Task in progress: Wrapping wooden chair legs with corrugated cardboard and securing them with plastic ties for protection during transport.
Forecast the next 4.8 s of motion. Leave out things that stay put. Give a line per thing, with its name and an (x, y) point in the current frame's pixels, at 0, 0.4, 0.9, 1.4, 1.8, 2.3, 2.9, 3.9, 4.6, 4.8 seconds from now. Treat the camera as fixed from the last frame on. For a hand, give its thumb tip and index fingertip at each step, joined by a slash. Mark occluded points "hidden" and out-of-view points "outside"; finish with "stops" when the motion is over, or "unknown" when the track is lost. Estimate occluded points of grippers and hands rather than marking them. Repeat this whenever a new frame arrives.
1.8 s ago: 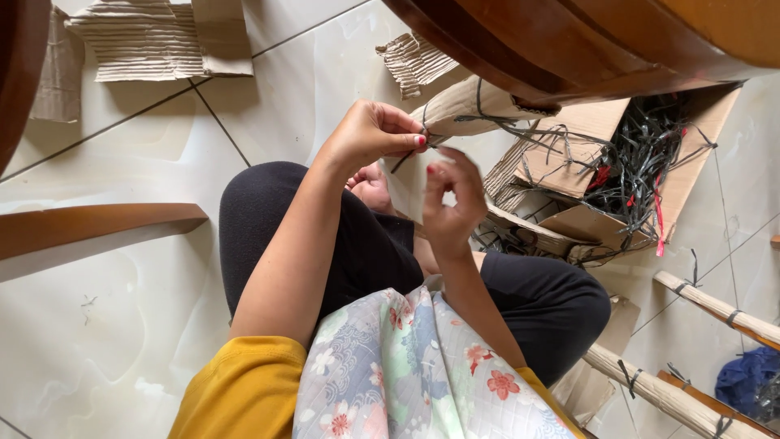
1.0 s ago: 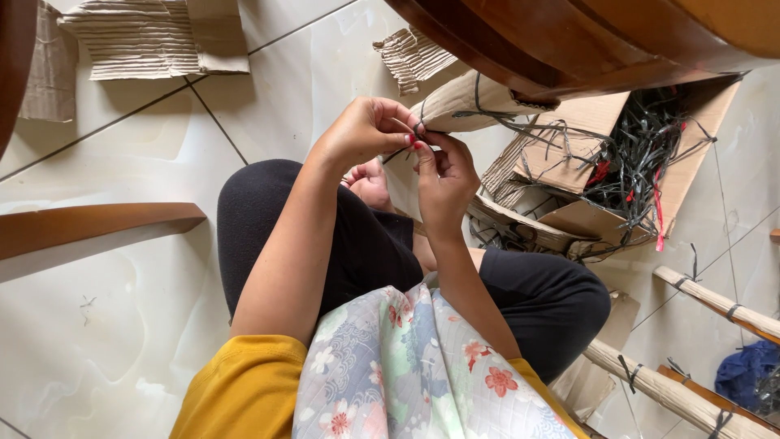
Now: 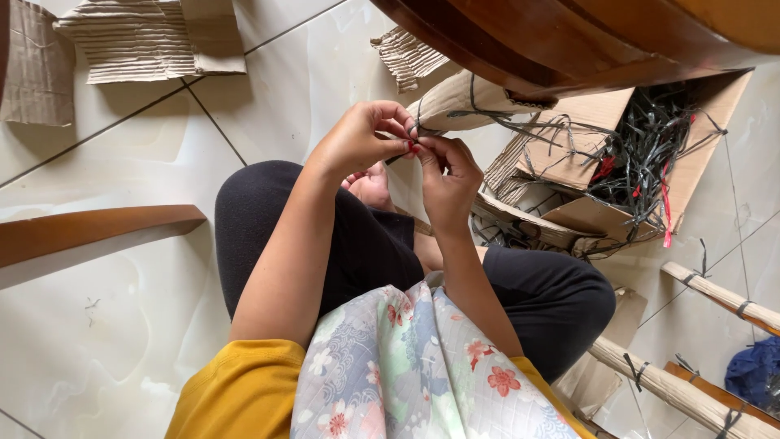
left hand: (410, 152)/(416, 137) (414, 162)/(417, 135) (409, 158)/(415, 131) (414, 132)/(411, 136) (412, 135)/(413, 124) (407, 132)/(417, 129) (412, 128)/(409, 122) (404, 183)/(403, 176) (469, 251)/(475, 245) (504, 258)/(512, 258)
right hand: (419, 140)/(422, 139) (415, 136)/(417, 132) (409, 133)/(413, 130) (423, 137)/(421, 134) (426, 134)/(420, 136) (426, 132)/(423, 134) (424, 137)/(426, 142) (426, 176)/(433, 166) (512, 256)/(514, 246) (522, 249)/(521, 239)

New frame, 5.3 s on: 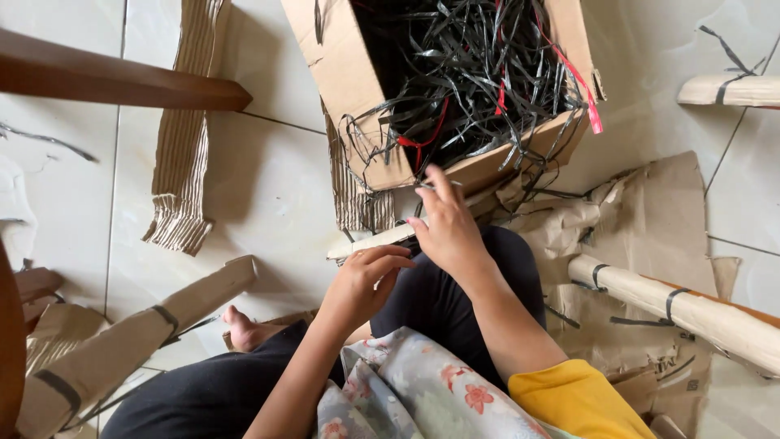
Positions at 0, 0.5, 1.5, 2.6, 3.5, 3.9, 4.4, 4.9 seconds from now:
black plastic tie: hidden (377, 248) (362, 291) (234, 358) (290, 232) (259, 226) (279, 208) (254, 256)
tangle of black plastic ties: (368, 146) (368, 146) (345, 242) (238, 328) (199, 371) stops
left hand: (397, 267)/(412, 265) (367, 255)/(381, 234) (388, 290)/(364, 251) (187, 379)/(240, 309) (200, 347)/(178, 322) (154, 361)/(103, 338) (215, 264)/(216, 249) (232, 279)/(235, 276)
right hand: (410, 219)/(417, 192) (388, 265)/(384, 260) (359, 227)/(353, 221) (267, 346)/(259, 339) (308, 238)/(308, 237) (234, 231)/(236, 233) (265, 215)/(269, 212) (264, 238)/(268, 240)

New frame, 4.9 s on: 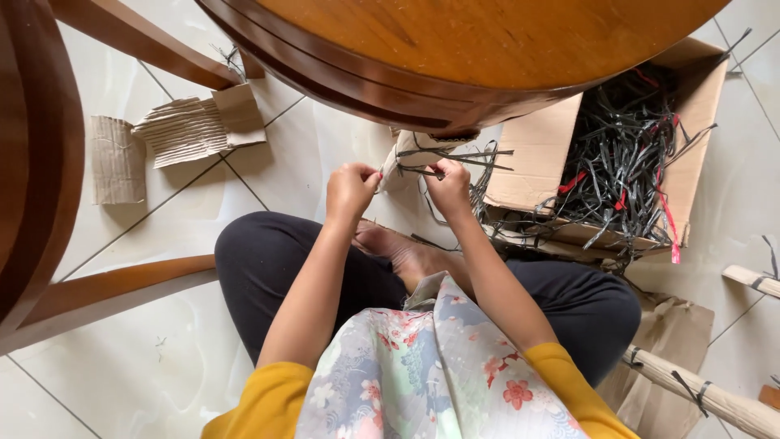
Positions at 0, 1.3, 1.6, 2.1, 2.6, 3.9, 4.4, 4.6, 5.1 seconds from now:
black plastic tie: (408, 174) (408, 196) (410, 196) (409, 197) (403, 192) (391, 188) (391, 184) (393, 182) (397, 185)
left hand: (379, 178)/(380, 178) (412, 190)/(407, 191) (412, 195)/(407, 192) (410, 195)/(407, 195) (408, 198)/(407, 197) (383, 188)/(387, 185) (375, 166)/(369, 166) (374, 168)/(374, 168) (375, 175)/(390, 169)
right hand: (427, 167)/(427, 171) (407, 207)/(406, 207) (409, 205)/(409, 205) (419, 196)/(413, 195) (405, 188)/(411, 190) (395, 193)/(402, 204) (389, 201)/(399, 201) (408, 194)/(415, 197) (414, 181)/(417, 182)

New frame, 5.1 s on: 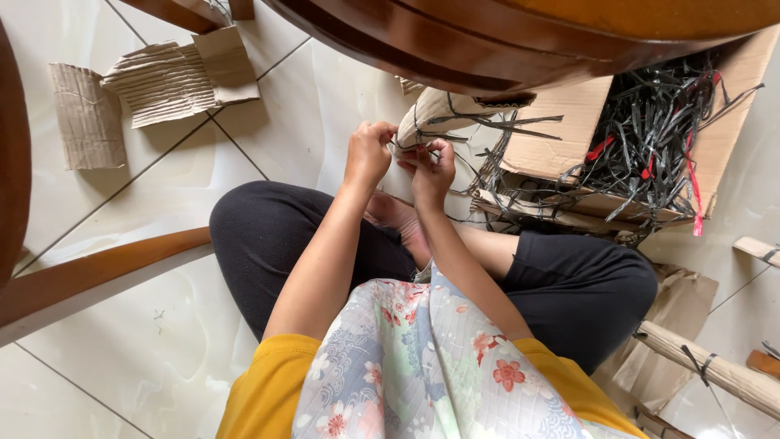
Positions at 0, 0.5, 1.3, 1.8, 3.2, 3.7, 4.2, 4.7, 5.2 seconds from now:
black plastic tie: (406, 149) (455, 142) (450, 142) (458, 144) (451, 149) (448, 148) (454, 144) stops
left hand: (381, 137)/(398, 131) (430, 139)/(443, 136) (433, 136)/(437, 139) (447, 151)/(446, 145) (449, 152)/(443, 142) (437, 154)/(444, 143) (443, 147)/(438, 145) stops
right hand: (425, 144)/(428, 146) (478, 139)/(483, 147) (460, 146)/(466, 152) (460, 149)/(465, 148) (457, 160)/(464, 160) (443, 153)/(449, 148) (453, 151)/(455, 148) (449, 150)/(451, 146) (447, 146)/(466, 140)

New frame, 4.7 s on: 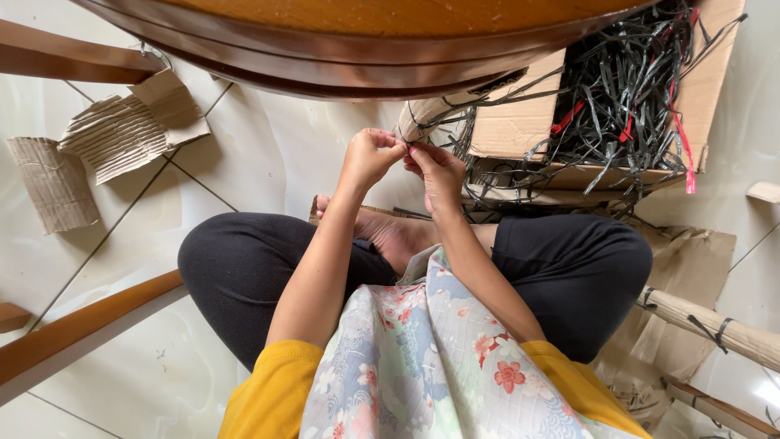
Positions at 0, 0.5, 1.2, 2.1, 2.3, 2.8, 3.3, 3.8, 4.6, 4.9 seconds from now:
black plastic tie: (406, 144) (405, 142) (406, 146) (410, 145) (409, 145) (409, 144) (424, 143) stops
tangle of black plastic ties: hidden hidden hidden hidden hidden hidden (459, 154) (459, 154) (507, 177) (525, 167)
left hand: (404, 151)/(402, 150) (402, 150)/(401, 151) (399, 149)/(399, 143) (401, 149)/(404, 149) (403, 147)/(402, 146) (400, 150)/(399, 149) (402, 182)/(403, 173) (435, 196)/(432, 166) (470, 182)/(448, 158) (435, 173)/(434, 175)
right hand: (411, 149)/(413, 145) (408, 146)/(427, 136) (409, 148)/(428, 136) (410, 148)/(419, 142) (413, 148)/(421, 144) (421, 141)/(423, 139) (472, 187)/(469, 181) (447, 193)/(450, 178) (519, 173)/(510, 185) (579, 148)/(559, 164)

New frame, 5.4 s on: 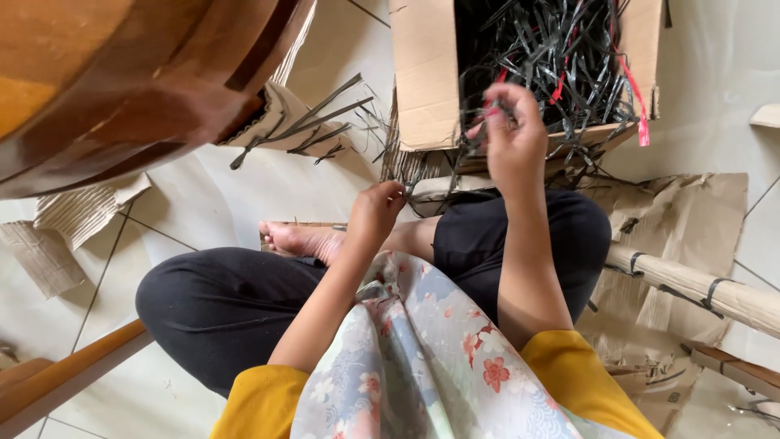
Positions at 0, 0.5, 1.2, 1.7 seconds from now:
black plastic tie: (408, 196) (409, 201) (299, 167) (223, 223)
tangle of black plastic ties: (478, 122) (441, 116) stops
left hand: (403, 201)/(403, 191) (408, 183)/(405, 167) (300, 209)/(295, 198) (287, 217)/(226, 190)
right hand: (494, 105)/(490, 96) (419, 195)/(410, 164) (310, 130)/(313, 118) (234, 188)/(217, 190)

